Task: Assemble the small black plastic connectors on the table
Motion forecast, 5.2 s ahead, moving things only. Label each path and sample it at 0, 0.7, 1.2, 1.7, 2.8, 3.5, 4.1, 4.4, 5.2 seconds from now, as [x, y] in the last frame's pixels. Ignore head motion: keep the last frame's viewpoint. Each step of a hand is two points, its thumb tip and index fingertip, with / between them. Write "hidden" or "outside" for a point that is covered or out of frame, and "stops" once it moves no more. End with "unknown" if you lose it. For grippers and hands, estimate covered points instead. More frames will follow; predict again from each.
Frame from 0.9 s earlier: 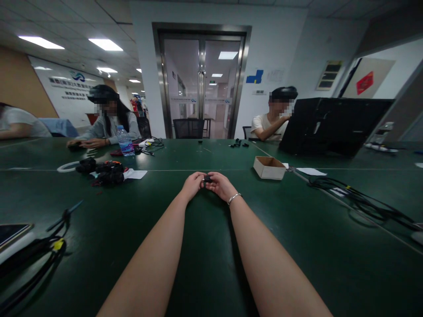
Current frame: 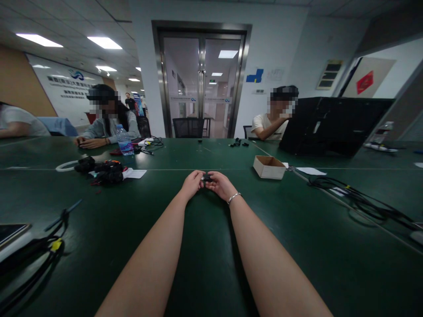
left hand: [202, 173]/[206, 174] [206, 176]/[204, 176] [205, 178]/[206, 174] [204, 176]/[203, 180] [204, 174]/[201, 182] [205, 176]/[203, 177] [203, 174]/[204, 174] [203, 174]/[206, 178] [205, 174]/[206, 177]
right hand: [211, 178]/[210, 173] [211, 171]/[211, 174] [211, 169]/[213, 176] [207, 178]/[209, 175] [205, 179]/[208, 177] [208, 173]/[210, 178] [209, 174]/[208, 177] [207, 178]/[208, 175] [207, 178]/[208, 175]

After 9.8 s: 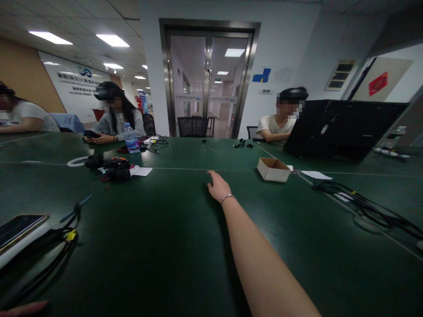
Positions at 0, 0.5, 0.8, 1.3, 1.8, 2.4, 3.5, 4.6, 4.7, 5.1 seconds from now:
right hand: [211, 184]/[208, 172] [209, 187]/[213, 171] [210, 189]/[213, 185] [208, 185]/[212, 184] [209, 184]/[208, 178] stops

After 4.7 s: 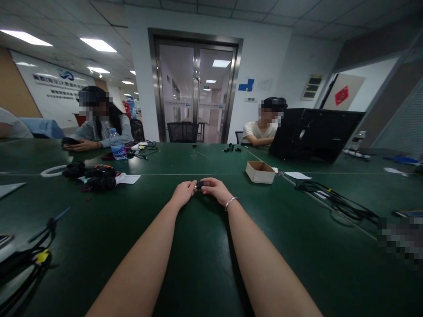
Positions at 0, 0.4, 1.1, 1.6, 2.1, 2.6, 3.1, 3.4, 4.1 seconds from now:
left hand: [197, 182]/[195, 192] [196, 181]/[195, 193] [195, 182]/[196, 182] [192, 182]/[194, 179] [193, 183]/[196, 181] stops

